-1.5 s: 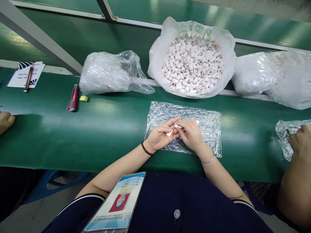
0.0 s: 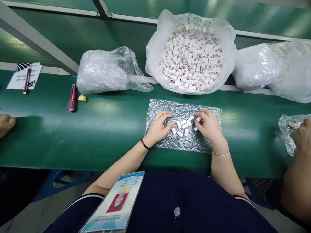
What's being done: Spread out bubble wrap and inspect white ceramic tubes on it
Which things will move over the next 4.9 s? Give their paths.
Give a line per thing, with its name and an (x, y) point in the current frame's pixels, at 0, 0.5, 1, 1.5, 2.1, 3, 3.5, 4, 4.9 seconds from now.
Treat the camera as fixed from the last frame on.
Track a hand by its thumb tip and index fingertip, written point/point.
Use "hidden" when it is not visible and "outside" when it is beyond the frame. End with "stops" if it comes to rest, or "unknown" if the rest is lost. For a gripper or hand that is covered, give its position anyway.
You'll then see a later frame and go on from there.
left hand: (174, 121)/(175, 116) (169, 117)/(170, 115) (169, 117)/(170, 115) (169, 118)/(170, 116) (169, 118)/(170, 116) (164, 115)/(164, 106) (154, 102)/(154, 96) (154, 102)/(155, 99) (153, 102)/(155, 100)
right hand: (196, 121)/(194, 117) (196, 131)/(188, 118) (191, 125)/(190, 121) (188, 124)/(188, 121) (179, 134)/(179, 122) (201, 116)/(205, 109) (200, 111)/(205, 101) (167, 74)/(168, 67) (174, 64)/(175, 66)

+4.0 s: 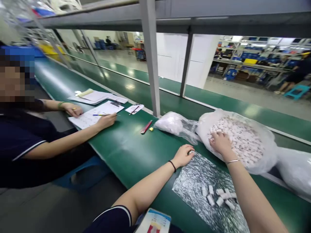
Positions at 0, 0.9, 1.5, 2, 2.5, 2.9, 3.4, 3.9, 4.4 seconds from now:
handful of white ceramic tubes: hidden (217, 137) (229, 157) (235, 193) (198, 186) (203, 185) (211, 190) stops
left hand: (193, 154)/(194, 152) (192, 153)/(193, 153) (208, 179)/(211, 171) (224, 189)/(222, 179) (197, 174)/(207, 171) (200, 175)/(208, 175) (214, 181)/(211, 181) (224, 191)/(215, 186) (226, 193)/(218, 194)
right hand: (209, 139)/(210, 134) (216, 135)/(216, 135) (223, 152)/(220, 152) (233, 185)/(227, 183) (197, 178)/(198, 177) (201, 175)/(201, 174) (218, 181)/(209, 175) (223, 189)/(212, 181) (224, 193)/(213, 180)

